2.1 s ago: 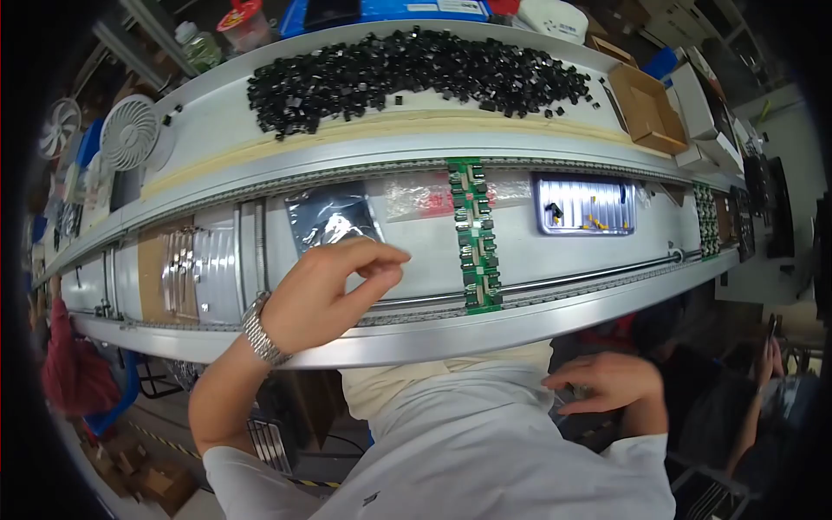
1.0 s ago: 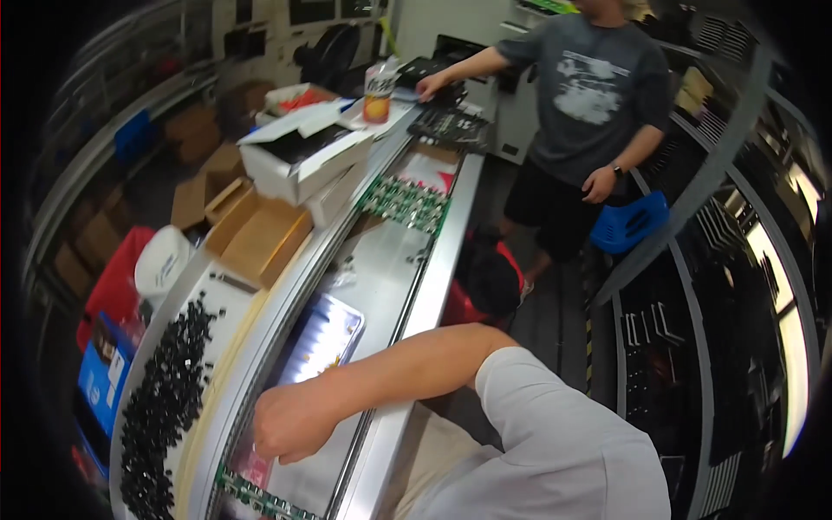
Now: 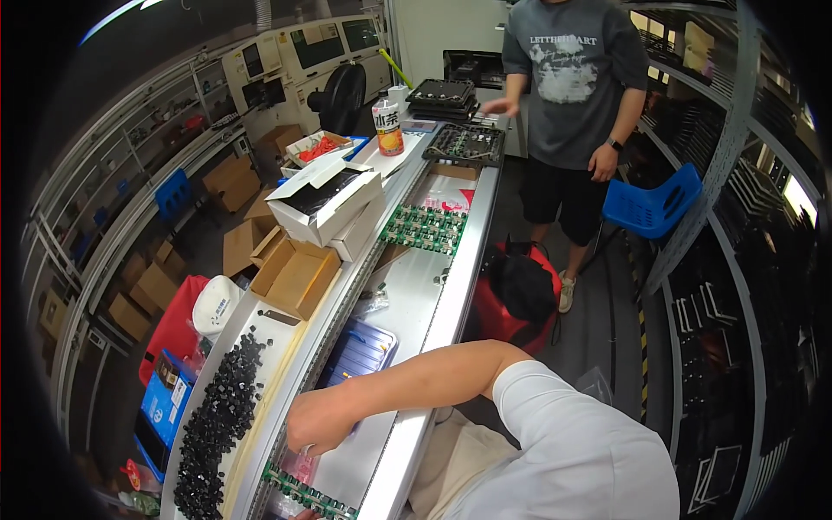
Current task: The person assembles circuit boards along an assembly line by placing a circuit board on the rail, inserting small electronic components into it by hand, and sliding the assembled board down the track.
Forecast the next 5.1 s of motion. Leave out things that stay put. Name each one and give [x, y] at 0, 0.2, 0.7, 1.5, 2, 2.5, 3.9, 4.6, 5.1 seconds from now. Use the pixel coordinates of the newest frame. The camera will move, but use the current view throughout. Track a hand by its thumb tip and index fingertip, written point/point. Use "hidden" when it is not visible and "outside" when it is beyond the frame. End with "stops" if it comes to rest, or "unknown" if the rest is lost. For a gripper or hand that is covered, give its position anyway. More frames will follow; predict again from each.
green circuit board strip: [309, 494] [309, 494] [309, 494] [341, 435] [352, 431] [342, 395] [324, 412] stops
left hand: [294, 508]/[314, 508] [290, 505]/[310, 507] [292, 490]/[310, 491] [333, 449]/[357, 455] [335, 440]/[347, 441] [346, 404]/[368, 415] [306, 495]/[304, 490] [300, 454]/[297, 446] [304, 471]/[303, 470]
right hand: [313, 452]/[310, 443] [308, 457]/[308, 447] [298, 457]/[301, 450] [290, 407]/[290, 405] [276, 424]/[279, 421] outside [186, 514]/[189, 512] unknown

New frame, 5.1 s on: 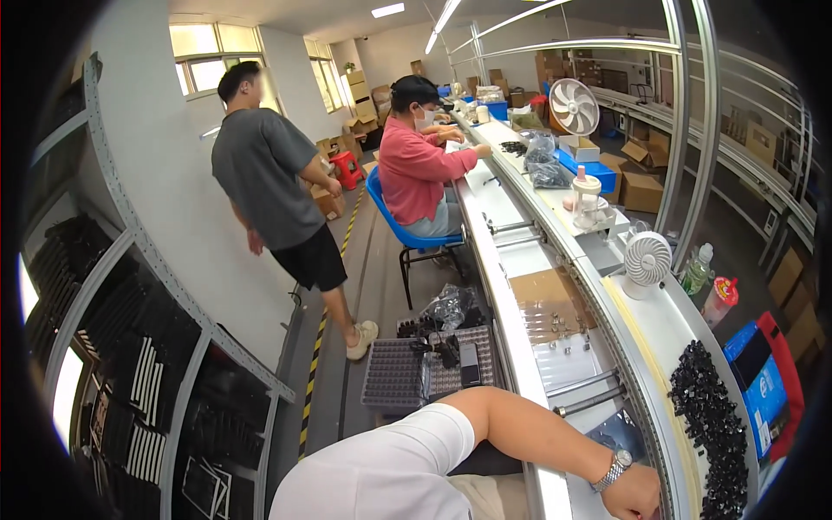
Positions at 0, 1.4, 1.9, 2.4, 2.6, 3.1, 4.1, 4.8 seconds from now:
left hand: outside/[638, 515] outside [607, 514]/[620, 513] [593, 519]/outside stops
right hand: [529, 281]/[528, 271] [559, 471]/[569, 454] outside unknown

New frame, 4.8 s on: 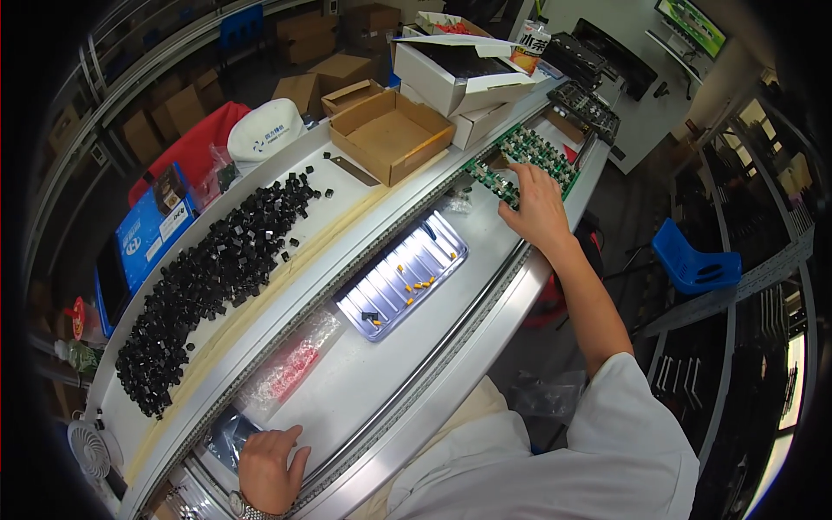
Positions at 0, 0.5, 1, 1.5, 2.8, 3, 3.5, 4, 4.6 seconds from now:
green circuit board strip: [498, 185] [510, 168] [512, 165] [514, 162] hidden hidden hidden hidden hidden
right hand: [508, 203]/[514, 169] [519, 189]/[526, 158] [520, 185]/[529, 153] [515, 185]/[525, 151] [349, 360]/[326, 363] [344, 383]/[319, 388] [351, 364]/[339, 371] [382, 379]/[366, 381] [356, 352]/[347, 349]

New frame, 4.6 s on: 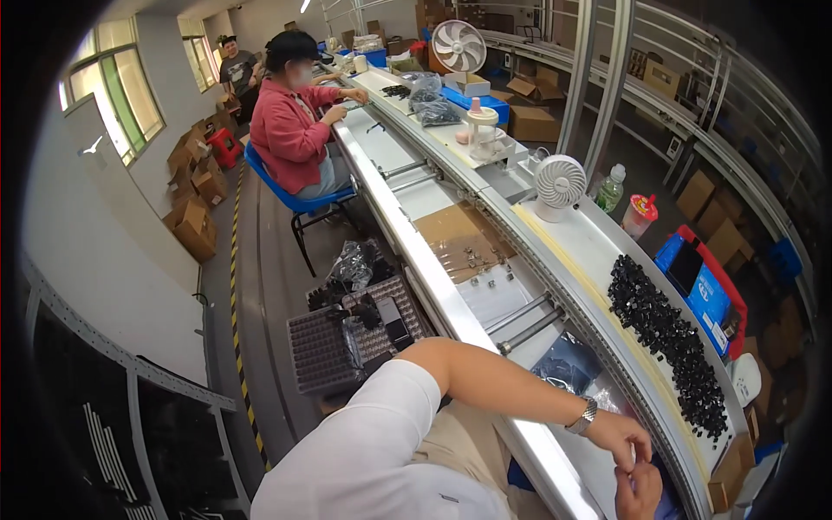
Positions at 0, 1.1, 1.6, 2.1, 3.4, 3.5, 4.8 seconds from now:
left hand: [622, 471]/[643, 464] [615, 445]/[622, 449] [648, 447]/[650, 447] [641, 433]/[633, 437] [629, 455]/[632, 451] [630, 454]/[633, 450] [620, 389]/[624, 385]

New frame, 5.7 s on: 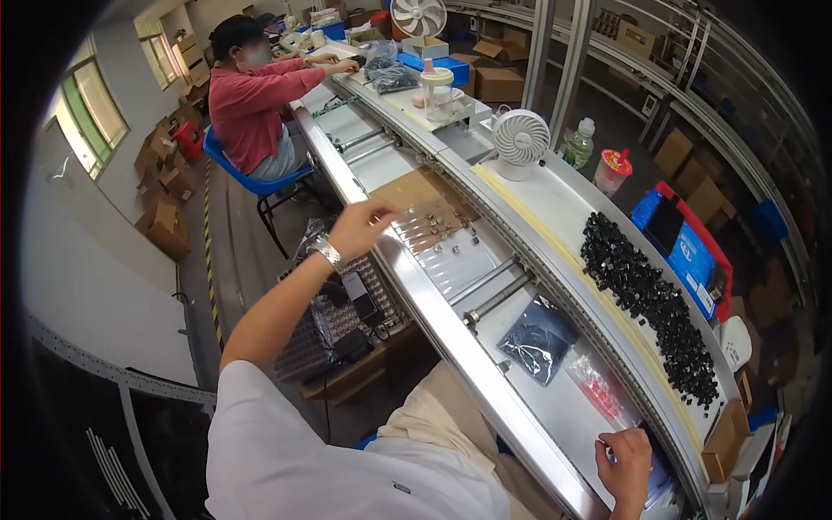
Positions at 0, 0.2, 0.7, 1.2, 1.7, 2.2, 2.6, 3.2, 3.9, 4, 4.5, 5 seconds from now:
green circuit board strip: [330, 105] [330, 105] [330, 105] [342, 101] [338, 104] [335, 105] [330, 105] [438, 136] [643, 450] [642, 446] [621, 432] [606, 426]
left hand: [393, 219]/[396, 217] [407, 219]/[408, 218] [319, 130]/[311, 122] [320, 122]/[312, 102] [313, 125]/[310, 103] [311, 124]/[308, 104] [305, 129]/[302, 106] [374, 157]/[395, 104] [591, 413]/[646, 384] [592, 410]/[647, 387] [587, 416]/[616, 400] [581, 417]/[586, 418]
right hand: [602, 447]/[602, 444] [595, 444]/[598, 439] [522, 481]/[535, 463] [528, 484]/[547, 469] [533, 485]/[555, 468] [532, 490]/[555, 473] [530, 483]/[551, 467] [563, 460]/[567, 452] [645, 486]/[639, 485] [646, 481]/[639, 484] [662, 432]/[655, 439] [645, 402]/[643, 413]

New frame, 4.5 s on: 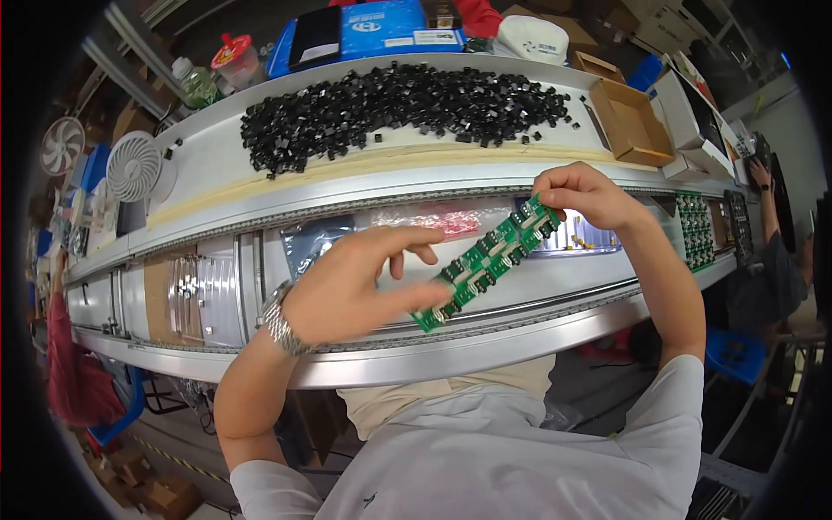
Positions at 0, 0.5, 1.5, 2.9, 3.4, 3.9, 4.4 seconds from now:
green circuit board strip: [487, 261] [457, 289] [453, 260] [448, 267] stops
small black component: hidden hidden hidden hidden hidden [382, 186] [405, 206]
left hand: [426, 298]/[439, 245] [426, 299]/[436, 289] [425, 280]/[427, 271] [477, 140]/[475, 142] [477, 128]/[494, 124] [377, 202]/[380, 190] [405, 218]/[412, 205]
right hand: [542, 199]/[543, 211] [478, 206]/[490, 216] [530, 216]/[521, 209] [526, 141]/[520, 132] [535, 136]/[529, 125] [500, 227]/[490, 220] [488, 230]/[472, 226]

